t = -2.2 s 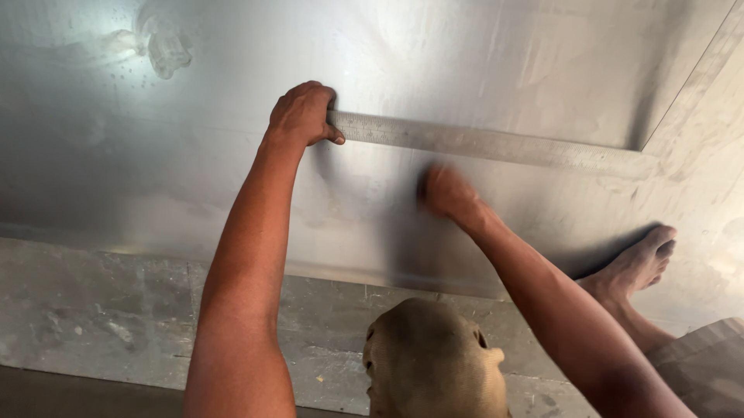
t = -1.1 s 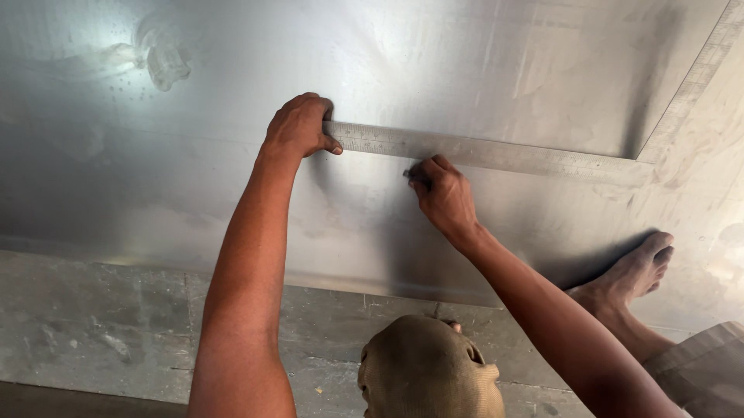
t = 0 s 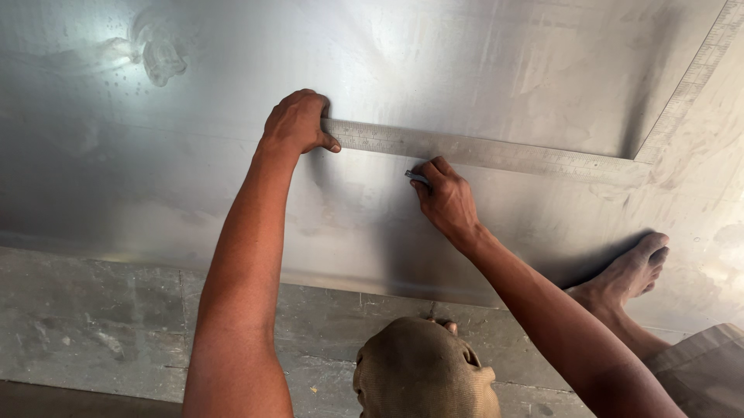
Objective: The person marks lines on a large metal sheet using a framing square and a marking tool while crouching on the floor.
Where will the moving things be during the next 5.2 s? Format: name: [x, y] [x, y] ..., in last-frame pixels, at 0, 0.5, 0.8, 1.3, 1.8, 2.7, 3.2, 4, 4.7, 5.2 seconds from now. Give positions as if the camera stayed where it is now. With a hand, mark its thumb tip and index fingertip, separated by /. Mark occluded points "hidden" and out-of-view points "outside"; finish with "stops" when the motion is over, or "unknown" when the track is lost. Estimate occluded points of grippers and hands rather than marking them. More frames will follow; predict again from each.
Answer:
L-shaped steel framing square: [507, 156] [507, 157] [507, 156] [508, 156] [506, 155] [506, 157] [488, 156] [503, 158] stops
small dark marking tool: [416, 176] [419, 177] [420, 176] [418, 176] [410, 166] [428, 171] [417, 163] [410, 180] [398, 162] [404, 165]
right hand: [415, 181]/[418, 174] [418, 180]/[421, 174] [418, 180]/[420, 174] [418, 178]/[419, 174] [408, 171]/[411, 165] [425, 172]/[429, 165] [422, 168]/[417, 166] [407, 184]/[413, 178] [405, 169]/[409, 169] [400, 170]/[404, 165]

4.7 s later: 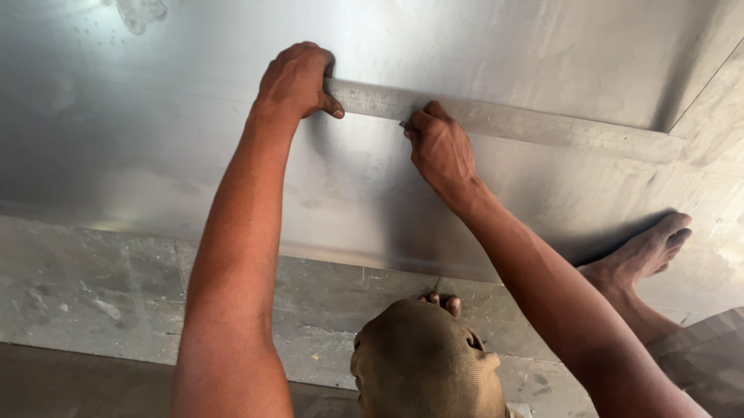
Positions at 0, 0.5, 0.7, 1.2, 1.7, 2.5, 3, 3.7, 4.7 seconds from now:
small dark marking tool: [407, 127] [415, 130] [409, 127] [412, 132] [410, 128] [400, 124] [405, 128] [400, 161] [398, 125]
right hand: [415, 135]/[419, 135] [410, 136]/[415, 131] [411, 133]/[417, 131] [412, 150]/[419, 142] [408, 147]/[412, 145] [403, 128]/[408, 128] [405, 140]/[409, 134] [395, 164]/[396, 161] [395, 128]/[400, 124]

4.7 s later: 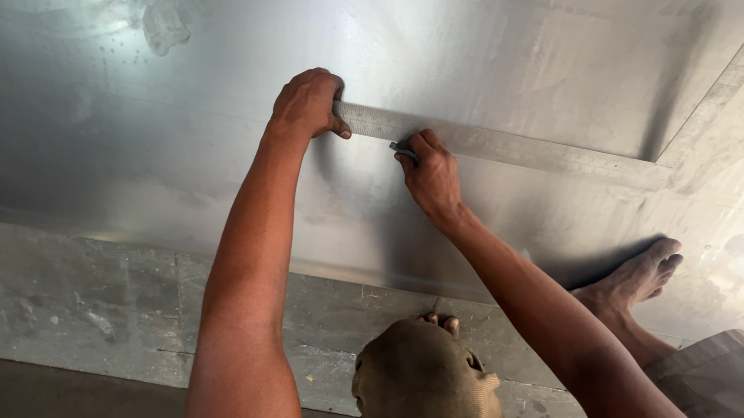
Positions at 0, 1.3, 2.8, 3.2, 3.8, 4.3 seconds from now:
small dark marking tool: [402, 150] [394, 193] [397, 163] [386, 147] [385, 145] [389, 174]
right hand: [399, 153]/[404, 149] [389, 205]/[394, 197] [396, 166]/[403, 162] [384, 152]/[388, 144] [386, 148]/[390, 146] [390, 180]/[392, 175]

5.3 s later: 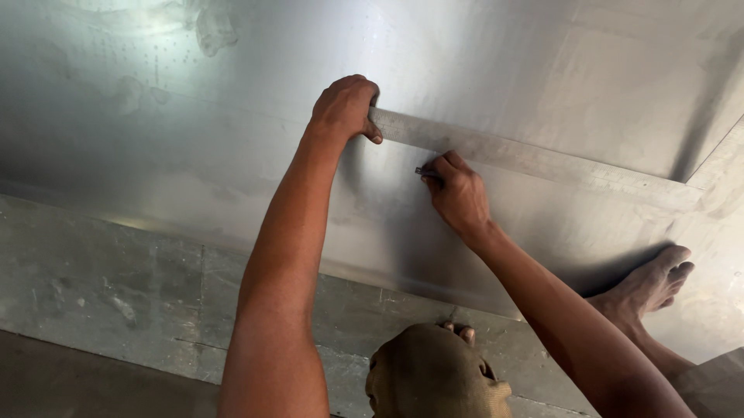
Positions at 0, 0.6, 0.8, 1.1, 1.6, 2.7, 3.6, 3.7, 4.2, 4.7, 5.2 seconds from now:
L-shaped steel framing square: [548, 165] [547, 165] [547, 166] [546, 165] [546, 165] [541, 162] [551, 197] [548, 195] [556, 178] [313, 109] [282, 110]
small dark marking tool: [428, 173] [427, 172] [417, 162] [402, 150] [400, 148] [396, 199] [507, 48] [509, 47] [520, 27] [400, 161] [347, 152]
left hand: [376, 145]/[365, 112] [378, 146]/[365, 114] [377, 145]/[364, 114] [378, 146]/[365, 113] [379, 145]/[366, 112] [381, 147]/[368, 115] [366, 173]/[355, 144] [367, 174]/[356, 145] [373, 156]/[368, 126] [114, 65]/[89, 34] [108, 92]/[93, 56]
right hand: [427, 178]/[430, 172] [425, 177]/[431, 171] [415, 167]/[423, 160] [400, 157]/[406, 147] [400, 153]/[404, 148] [404, 160]/[405, 159] [508, 49]/[514, 47] [509, 48]/[515, 47] [524, 29]/[530, 24] [404, 162]/[432, 151] [350, 156]/[359, 156]

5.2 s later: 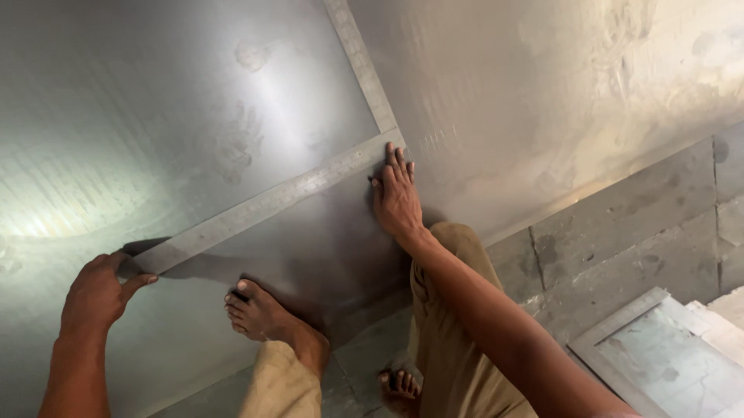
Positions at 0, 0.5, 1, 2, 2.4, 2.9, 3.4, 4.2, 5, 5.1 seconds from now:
L-shaped steel framing square: [300, 187] [304, 188] [308, 175] stops
small dark marking tool: [373, 179] [379, 176] [244, 228] [244, 223] [244, 229] [289, 253] [278, 239] [239, 235] [233, 228] [234, 227]
left hand: [159, 276]/[124, 259] [167, 268]/[137, 243] [171, 261]/[145, 243] [183, 252]/[156, 236] [181, 256]/[154, 238] [181, 256]/[155, 239] [184, 255]/[155, 238] stops
right hand: [378, 180]/[383, 176] [383, 178]/[388, 169] [249, 232]/[249, 229] [249, 226]/[248, 223] [241, 233]/[241, 226] [283, 247]/[282, 242] [276, 243]/[272, 234] [240, 241]/[238, 232] [235, 232]/[237, 229] [235, 231]/[237, 228]

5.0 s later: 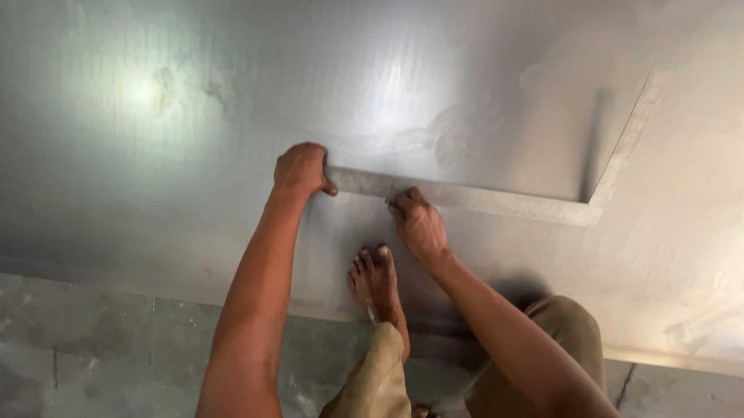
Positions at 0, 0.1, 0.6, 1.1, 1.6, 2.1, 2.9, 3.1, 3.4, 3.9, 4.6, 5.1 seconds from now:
small dark marking tool: [393, 203] [393, 203] [392, 205] [392, 205] [402, 229] [396, 208] [390, 203] [393, 203] [389, 202] [388, 201] [393, 206] [400, 234]
right hand: [393, 207]/[395, 205] [393, 206]/[395, 204] [391, 208]/[393, 205] [391, 209]/[395, 206] [397, 233]/[400, 229] [392, 209]/[396, 205] [392, 208]/[394, 206] [391, 205]/[391, 199] [390, 205]/[391, 202] [394, 207]/[393, 204] [389, 208]/[393, 202] [401, 239]/[401, 232]

